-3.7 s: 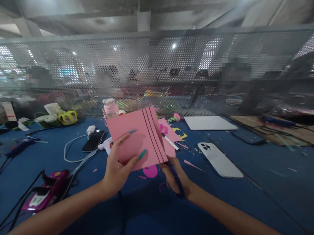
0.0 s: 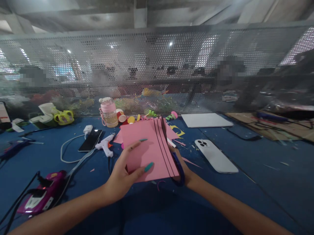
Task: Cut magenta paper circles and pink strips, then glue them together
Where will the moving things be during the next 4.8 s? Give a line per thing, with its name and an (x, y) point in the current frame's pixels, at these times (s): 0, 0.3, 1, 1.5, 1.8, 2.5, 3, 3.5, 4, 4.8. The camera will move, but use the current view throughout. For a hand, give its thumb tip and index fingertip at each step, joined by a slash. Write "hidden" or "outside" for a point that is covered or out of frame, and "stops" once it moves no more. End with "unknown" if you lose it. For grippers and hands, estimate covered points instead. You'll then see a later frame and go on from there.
pink paper sheet with black lines: (149, 150) (149, 150) (141, 143) (132, 138) (136, 140) (147, 141) stops
dark blue-handled scissors: (173, 154) (171, 153) (169, 151) (193, 141) (191, 151) (185, 152) stops
folded pink paper strip: hidden hidden hidden (170, 145) (170, 145) hidden hidden (144, 165) (139, 173) (137, 175)
left hand: (147, 165)/(140, 143) (147, 165)/(140, 143) (142, 154)/(135, 137) (134, 148)/(131, 136) (137, 149)/(134, 136) (142, 157)/(146, 150) (143, 158)/(143, 147) (146, 157)/(140, 150) (147, 161)/(144, 150) (149, 161)/(146, 155)

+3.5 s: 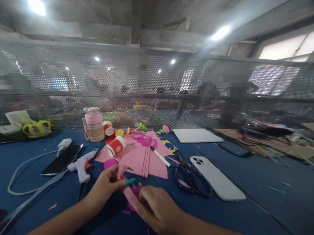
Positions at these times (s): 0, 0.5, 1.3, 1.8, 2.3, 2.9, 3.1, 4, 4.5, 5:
folded pink paper strip: (130, 195) (124, 207) (121, 212) (121, 214) (123, 213) (123, 210) (123, 209) (128, 204) (132, 217) (132, 229)
thin small stick: hidden hidden hidden hidden (173, 110) (152, 103) (156, 114) (132, 159) (139, 181) (139, 184)
left hand: (134, 183)/(127, 172) (135, 188)/(133, 172) (138, 188)/(134, 179) (136, 187)/(134, 181) (136, 185)/(133, 179) (136, 184)/(132, 175) (136, 183)/(131, 175) (133, 176)/(128, 176) (138, 185)/(137, 171) (137, 187)/(141, 182)
right hand: (134, 199)/(140, 208) (147, 171)/(148, 174) (158, 137)/(159, 134) (158, 131)/(159, 128) (176, 99)/(171, 103) (156, 103)/(159, 105) (155, 107)/(157, 109) (138, 167)/(133, 160) (147, 191)/(143, 192) (145, 193)/(141, 191)

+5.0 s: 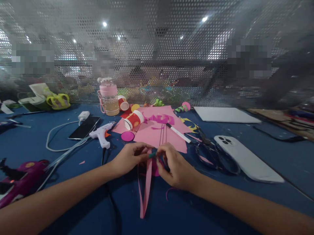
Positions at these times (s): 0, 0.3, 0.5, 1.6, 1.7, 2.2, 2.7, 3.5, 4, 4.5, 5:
folded pink paper strip: (147, 186) (147, 184) (147, 184) (139, 176) (140, 175) (137, 176) (136, 179) (132, 178) (153, 163) (159, 165) (165, 162)
thin small stick: (155, 153) (154, 150) (153, 149) (152, 153) (157, 150) (154, 151) (155, 151) (155, 151) (160, 146) stops
left hand: (153, 155)/(156, 151) (153, 149)/(148, 154) (153, 147)/(145, 154) (141, 140)/(138, 149) (141, 140)/(138, 148) (142, 140)/(139, 149) (145, 146)/(145, 148) (144, 144)/(143, 149) (143, 138)/(143, 133) (147, 146)/(140, 130) (147, 144)/(145, 135)
right hand: (160, 160)/(157, 159) (159, 159)/(155, 157) (158, 160)/(154, 157) (157, 149)/(157, 144) (158, 147)/(160, 148) (159, 152)/(158, 157) (160, 150)/(159, 158) (161, 149)/(159, 158) (162, 145)/(162, 152) (161, 142)/(165, 149) (161, 145)/(162, 150)

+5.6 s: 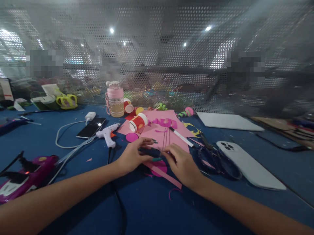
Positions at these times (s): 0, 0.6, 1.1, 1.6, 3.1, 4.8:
folded pink paper strip: (163, 174) (168, 174) (166, 156) (155, 155) (153, 151) (150, 155)
left hand: (155, 158)/(153, 142) (158, 174)/(157, 146) (158, 156)/(154, 153) (153, 148)/(150, 141) (143, 137)/(137, 134) (147, 138)/(140, 136)
right hand: (164, 149)/(164, 156) (171, 143)/(171, 145) (175, 130)/(177, 131) (157, 154)/(156, 154) (155, 156)/(162, 164) (147, 172)/(157, 173)

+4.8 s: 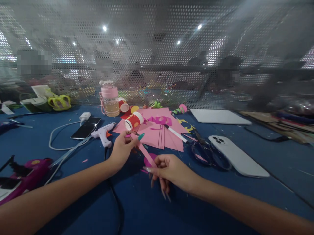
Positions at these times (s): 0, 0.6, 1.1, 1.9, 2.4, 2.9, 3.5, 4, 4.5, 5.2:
pink paper sheet with black lines: (151, 135) (153, 132) (150, 133) (156, 124) (167, 133) (156, 132) (150, 134) (145, 127) (141, 121) (140, 123)
left hand: (142, 137)/(136, 135) (141, 143)/(146, 132) (146, 146)/(146, 137) (132, 123)/(126, 120) (142, 136)/(136, 129) (150, 144)/(145, 131) (148, 147)/(136, 118) (143, 142)/(140, 125) (140, 136)/(136, 117) (136, 126)/(133, 111)
right hand: (143, 170)/(153, 170) (182, 123)/(186, 125) (166, 130)/(165, 132) (171, 126)/(183, 130) (178, 142)/(178, 139) (168, 144)/(168, 136) (165, 146)/(162, 141) (205, 150)/(214, 146) (202, 150)/(211, 144) unknown

